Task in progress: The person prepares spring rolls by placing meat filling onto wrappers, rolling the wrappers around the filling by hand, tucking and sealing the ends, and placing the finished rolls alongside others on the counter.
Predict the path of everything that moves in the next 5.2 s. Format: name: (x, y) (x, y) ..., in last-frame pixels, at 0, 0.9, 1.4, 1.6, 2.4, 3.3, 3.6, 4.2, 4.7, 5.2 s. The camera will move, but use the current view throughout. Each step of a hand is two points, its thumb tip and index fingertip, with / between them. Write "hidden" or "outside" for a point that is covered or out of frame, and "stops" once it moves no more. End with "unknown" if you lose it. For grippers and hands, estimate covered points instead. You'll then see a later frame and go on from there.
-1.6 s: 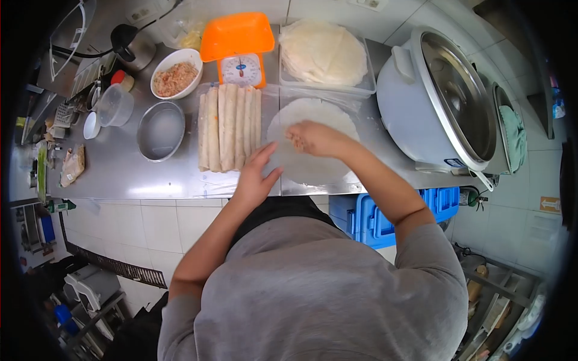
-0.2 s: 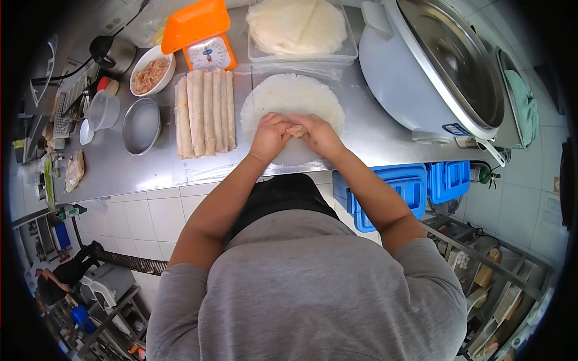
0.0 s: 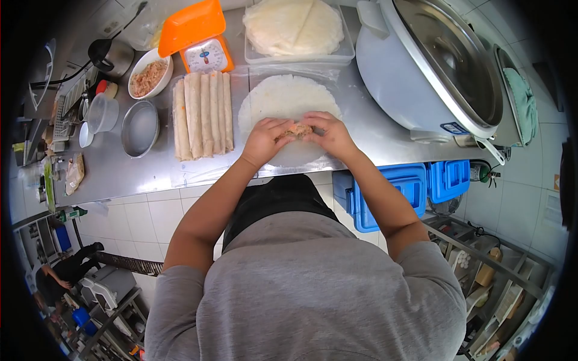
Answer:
portion of pink meat filling: (298, 130) (315, 132) (283, 135) (276, 135) (279, 134) (307, 133) (314, 133) (287, 133) (301, 131) (272, 136)
left hand: (293, 139)/(293, 126) (316, 139)/(318, 126) (278, 139)/(278, 125) (268, 141)/(268, 129) (263, 141)/(262, 130) (306, 139)/(306, 127) (313, 139)/(314, 129) (332, 138)/(334, 131) (271, 144)/(270, 133) (258, 140)/(258, 130)
right hand: (308, 136)/(301, 119) (331, 132)/(330, 120) (289, 136)/(288, 129) (278, 140)/(277, 133) (296, 133)/(294, 123) (314, 138)/(312, 127) (326, 135)/(321, 127) (343, 131)/(338, 108) (340, 130)/(336, 113) (275, 142)/(274, 137)

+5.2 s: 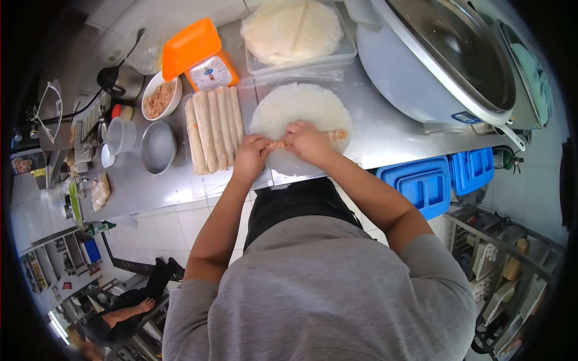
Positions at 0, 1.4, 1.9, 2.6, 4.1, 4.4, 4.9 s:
round white spring roll wrapper: (300, 119) (300, 119) (303, 131) (299, 121) (308, 120) (304, 126) (288, 124)
portion of pink meat filling: (284, 143) (317, 140) (307, 141) hidden hidden hidden hidden
left hand: (270, 149)/(269, 140) (308, 149)/(308, 140) (270, 153)/(268, 147) (265, 133)/(262, 131) (296, 104)/(315, 95) (305, 105)/(319, 97) (287, 106)/(288, 83)
right hand: (287, 149)/(285, 144) (336, 144)/(330, 117) (343, 161)/(339, 152) (333, 112)/(334, 110) (293, 151)/(296, 137) (303, 145)/(312, 131) (301, 109)/(305, 95)

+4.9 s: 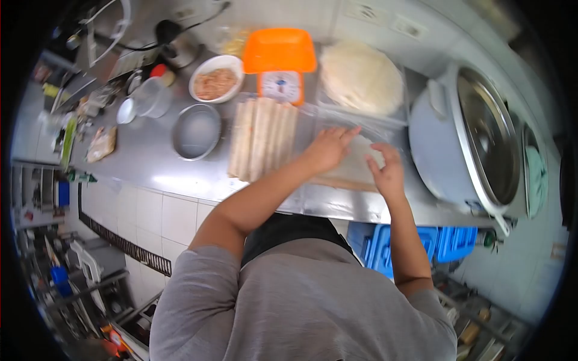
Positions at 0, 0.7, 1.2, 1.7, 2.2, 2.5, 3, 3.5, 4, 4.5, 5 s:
round white spring roll wrapper: (350, 170) (282, 152) (327, 161) (360, 168) (358, 168) (362, 177) (361, 179) (366, 178) (355, 171) (350, 167) (355, 161)
left hand: (347, 150)/(355, 131) (180, 186)/(182, 175) (299, 177)/(307, 168) (309, 178)/(309, 174) (313, 171)/(318, 158) (340, 195)/(338, 184) (322, 178)/(320, 173) (333, 185)/(343, 177) (334, 175)/(337, 168) (333, 165)/(334, 161) (337, 162)/(342, 154)
right hand: (361, 160)/(369, 149) (179, 136)/(194, 121) (340, 150)/(346, 146) (320, 174)/(326, 144) (366, 168)/(376, 150) (358, 199)/(364, 189) (370, 195)/(371, 191) (372, 195)/(366, 187) (364, 189)/(363, 181) (369, 170)/(366, 165) (364, 167)/(362, 161)

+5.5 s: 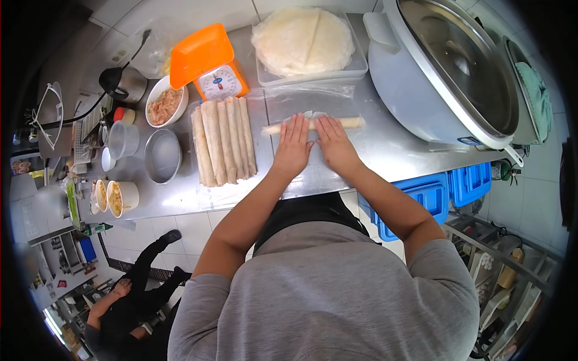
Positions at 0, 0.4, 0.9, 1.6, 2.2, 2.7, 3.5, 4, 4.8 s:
round white spring roll wrapper: (312, 125) (310, 108) (306, 116) (317, 111) (291, 156) (282, 174) (297, 131) (276, 134) (294, 167)
left hand: (310, 141)/(306, 119) (316, 119)/(302, 92) (340, 124)/(339, 103) (332, 111)/(327, 110) (328, 141)/(324, 140) (327, 154)/(321, 153) (363, 189)/(344, 144) (308, 122)/(304, 121) (332, 159)/(312, 166)
right hand: (319, 141)/(318, 122) (315, 114)/(313, 92) (353, 110)/(351, 102) (308, 145)/(313, 106) (303, 165)/(305, 133) (306, 174)/(301, 149) (324, 119)/(310, 119) (294, 176)/(294, 134) (349, 154)/(306, 144)

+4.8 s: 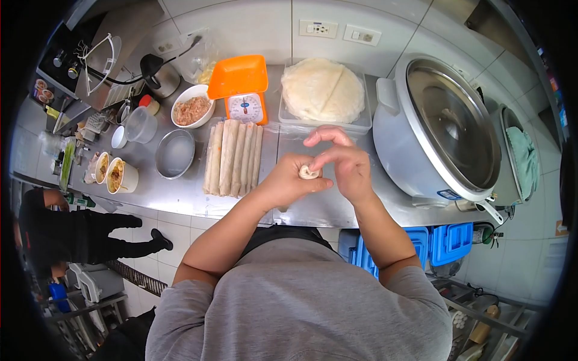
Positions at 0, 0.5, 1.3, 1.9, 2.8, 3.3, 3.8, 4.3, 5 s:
round white spring roll wrapper: (307, 172) (285, 165) (206, 151) (211, 146) hidden hidden hidden hidden hidden
round white spring roll wrapper: hidden hidden hidden (303, 68) (350, 189) (346, 187) (340, 181) (327, 187) (363, 197)
left hand: (329, 184)/(313, 186) (315, 177)/(302, 177) (226, 141)/(221, 122) (212, 152)/(204, 127) (291, 152)/(315, 165) (300, 185)/(302, 188) (292, 172)/(297, 174) (316, 211)/(323, 189) (340, 186)/(340, 172)
right hand: (346, 172)/(314, 166) (347, 157)/(317, 143) (212, 173)/(220, 150) (333, 71)/(332, 73) (314, 187)/(317, 173) (309, 194)/(314, 186) (312, 196)/(313, 187) (342, 193)/(341, 188) (346, 181)/(340, 178)

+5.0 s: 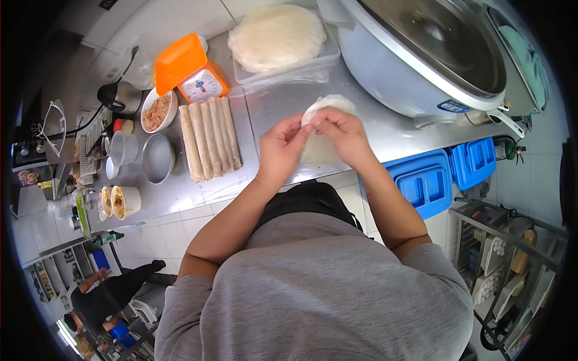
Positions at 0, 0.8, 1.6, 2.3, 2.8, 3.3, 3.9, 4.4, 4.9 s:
round white spring roll wrapper: (325, 135) (323, 108) (286, 108) (260, 121) (223, 131) (94, 180) stops
round white spring roll wrapper: hidden (287, 132) (275, 35) stops
portion of pink meat filling: hidden hidden hidden hidden hidden (148, 115) (142, 94) (176, 64) (172, 66)
left hand: (311, 129)/(307, 113) (266, 116)/(279, 112) (255, 4)/outside (270, 149)/(272, 133) (261, 160)/(264, 149) (168, 199)/(166, 186) (147, 205)/(145, 196) (147, 199)/(146, 189) (148, 205)/(147, 196)
right hand: (315, 120)/(310, 119) (343, 105)/(327, 102) (312, 93)/(304, 96) (318, 128)/(311, 118) (293, 123)/(284, 114) (155, 123)/(145, 109) (141, 98)/(141, 95) (178, 57)/(176, 53) (168, 57)/(163, 56)

